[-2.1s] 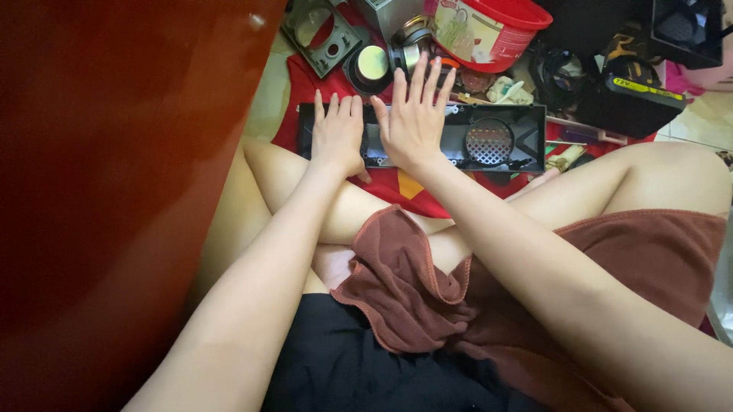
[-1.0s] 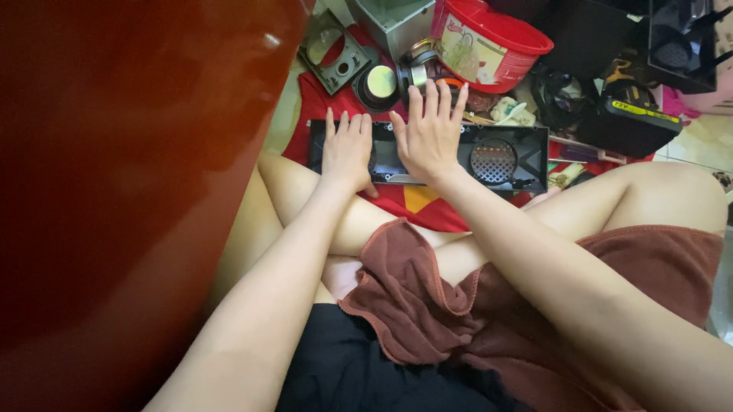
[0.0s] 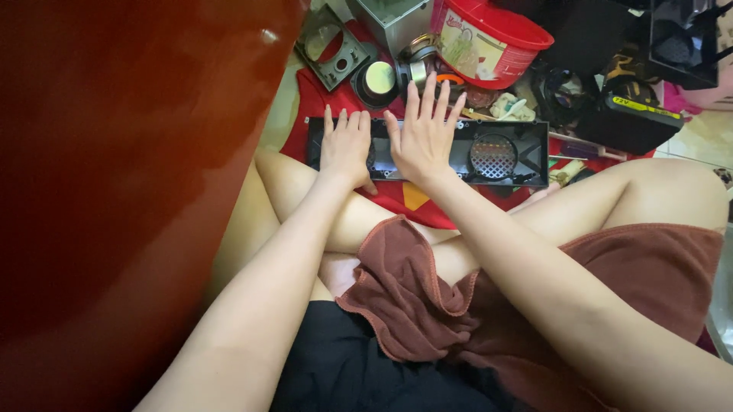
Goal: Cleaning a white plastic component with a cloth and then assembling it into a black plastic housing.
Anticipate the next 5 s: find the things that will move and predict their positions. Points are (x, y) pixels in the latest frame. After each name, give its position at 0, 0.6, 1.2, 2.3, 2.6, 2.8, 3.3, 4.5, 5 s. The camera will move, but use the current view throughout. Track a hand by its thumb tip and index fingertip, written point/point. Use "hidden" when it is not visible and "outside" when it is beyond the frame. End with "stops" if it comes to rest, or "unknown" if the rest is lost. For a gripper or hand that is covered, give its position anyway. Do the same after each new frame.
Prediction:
right hand: (387, 114)/(414, 83) (419, 97)/(445, 68) (399, 111)/(414, 85) (387, 139)/(407, 105) (387, 143)/(406, 107) (387, 145)/(404, 111) (387, 146)/(397, 112) (400, 115)/(411, 82) (411, 113)/(430, 87)

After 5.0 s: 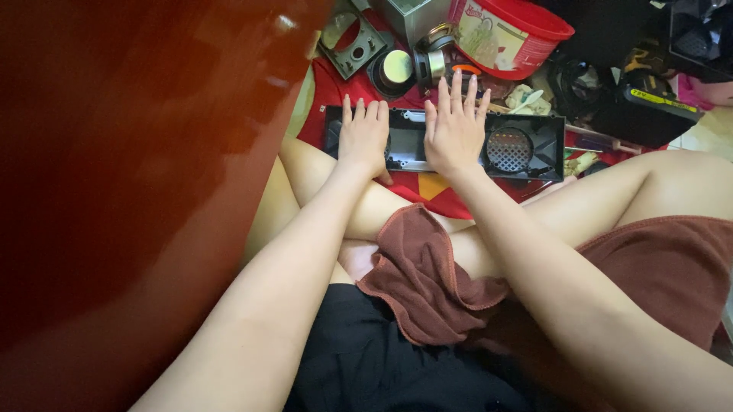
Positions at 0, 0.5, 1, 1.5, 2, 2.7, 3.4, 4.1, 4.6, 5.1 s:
long black plastic speaker housing: (443, 144) (445, 146) (457, 153) stops
left hand: (383, 182)/(378, 101) (387, 184)/(382, 105) (400, 187)/(397, 115) (396, 191)/(393, 114) stops
right hand: (427, 104)/(446, 79) (427, 107)/(445, 80) (418, 108)/(430, 84) (430, 114)/(455, 86) (411, 133)/(437, 112) (414, 134)/(434, 114) (415, 136)/(433, 117) (415, 133)/(435, 116) (413, 140)/(441, 115) (412, 141)/(441, 117)

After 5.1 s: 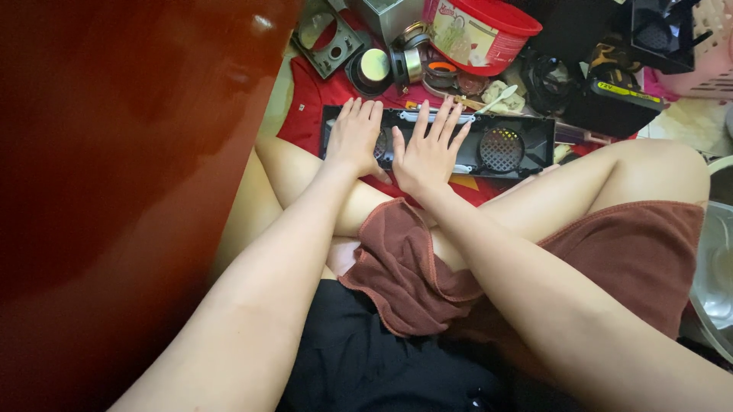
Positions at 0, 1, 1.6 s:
right hand: (395, 127)/(425, 103) (403, 109)/(420, 101) (400, 110)/(420, 105)

